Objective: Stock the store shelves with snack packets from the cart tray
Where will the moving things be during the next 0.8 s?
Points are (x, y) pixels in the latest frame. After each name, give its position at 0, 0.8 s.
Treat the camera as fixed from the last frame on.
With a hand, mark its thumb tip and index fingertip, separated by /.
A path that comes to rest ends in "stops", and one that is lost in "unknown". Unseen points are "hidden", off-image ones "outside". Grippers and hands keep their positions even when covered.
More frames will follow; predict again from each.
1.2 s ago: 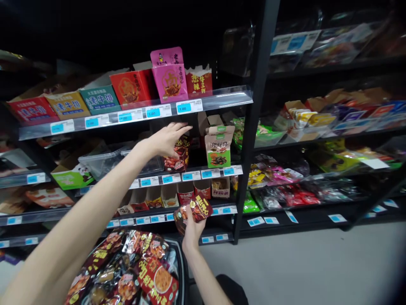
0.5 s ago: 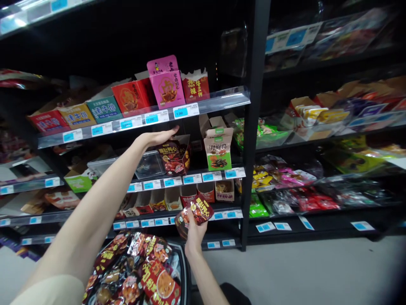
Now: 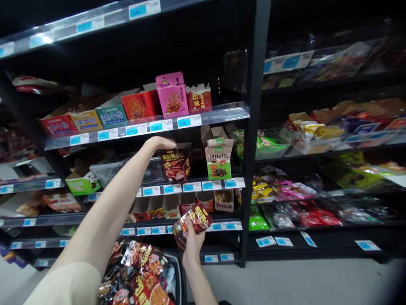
left hand: (176, 150)/(177, 153) (187, 148)/(183, 149)

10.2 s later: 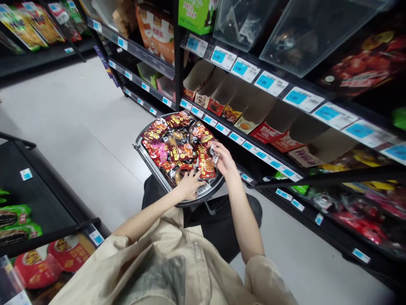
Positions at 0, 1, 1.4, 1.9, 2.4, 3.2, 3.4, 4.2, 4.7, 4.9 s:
small clear packet with dark egg: (214, 153) (223, 147) (212, 149) (210, 148) (207, 147) outside hidden hidden hidden hidden
small clear packet with dark egg: hidden (192, 171) (169, 157) (180, 160) (181, 167) hidden hidden (194, 153) (232, 50) (245, 2)
left hand: (197, 193)/(205, 183) (189, 173)/(195, 168) (175, 160)/(176, 158) (183, 161)/(182, 158) (184, 168)/(185, 164) unknown
right hand: (213, 147)/(212, 143) (228, 141)/(215, 139) (215, 144)/(210, 144) (204, 153)/(207, 145) (209, 145)/(208, 142) outside outside (193, 155)/(192, 155) (221, 57)/(220, 45) (248, 23)/(230, 18)

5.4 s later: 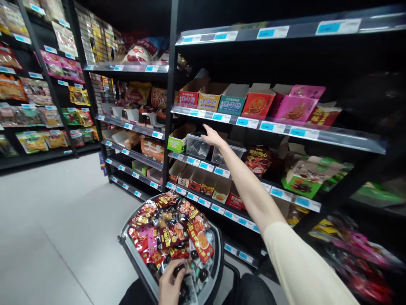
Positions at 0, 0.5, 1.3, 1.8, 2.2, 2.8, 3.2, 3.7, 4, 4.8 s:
small clear packet with dark egg: (180, 271) (178, 268) (186, 275) (206, 133) hidden hidden hidden hidden hidden hidden
dark red snack packet: hidden hidden hidden hidden (166, 202) (184, 213) (202, 216) (202, 219) (208, 208) (225, 199)
left hand: (183, 268)/(183, 262) (177, 268)/(174, 263) (192, 284)/(190, 273) (181, 273)/(187, 273) (180, 272)/(186, 273) (180, 270)/(185, 272) (180, 271)/(185, 272) (181, 271)/(186, 273) (187, 250)/(192, 251) (197, 210)/(193, 207)
right hand: (202, 135)/(200, 126) (180, 286)/(175, 262) (185, 275)/(181, 267) (202, 135)/(202, 130) (177, 210)/(173, 199) (182, 220)/(179, 216) (202, 217)/(201, 211) (206, 225)/(201, 218) (209, 216)/(208, 211) (220, 202)/(220, 201)

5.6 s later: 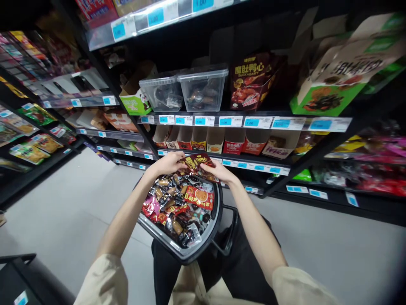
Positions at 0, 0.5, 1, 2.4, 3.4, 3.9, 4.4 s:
dark red snack packet: (204, 163) (208, 156) (209, 162) (198, 169) (203, 171) (216, 170) (192, 174)
several dark red snack packets: (190, 162) (171, 157) (173, 157) (191, 168) (163, 181) (171, 180) (188, 175)
left hand: (189, 166)/(186, 166) (164, 152)/(172, 152) (174, 155)/(173, 152) (190, 167)/(190, 162) (172, 170)/(176, 170) (181, 169)/(185, 168) (183, 167)/(183, 175)
right hand: (200, 166)/(197, 163) (206, 154)/(206, 153) (213, 150)/(203, 159) (196, 161)/(199, 160) (201, 162)/(204, 160) (213, 160)/(207, 157) (192, 163)/(190, 168)

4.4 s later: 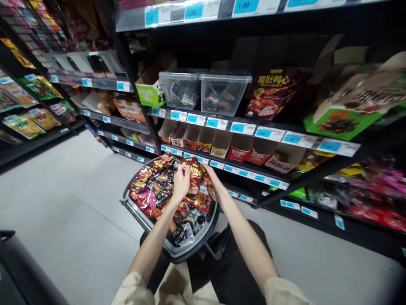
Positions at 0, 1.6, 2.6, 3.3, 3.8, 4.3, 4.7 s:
dark red snack display box: (271, 93) (271, 93) (271, 93) (273, 89) (276, 99) (181, 210) (179, 221)
dark red snack packet: (197, 174) (198, 176) (201, 171) (250, 159) (265, 159) (253, 187) (199, 203)
several dark red snack packets: (192, 174) (193, 177) (199, 170) (250, 159) (265, 159) (258, 188) (199, 203)
left hand: (188, 165)/(187, 173) (189, 169)/(187, 172) (194, 165)/(191, 160) (288, 108)/(254, 91) (268, 128)/(240, 107) (184, 231)/(166, 217) (181, 236)/(163, 225)
right hand: (199, 163)/(195, 168) (203, 163)/(203, 169) (199, 188)/(195, 175) (244, 154)/(244, 154) (258, 154)/(257, 155) (242, 183)/(253, 177) (191, 208)/(191, 196)

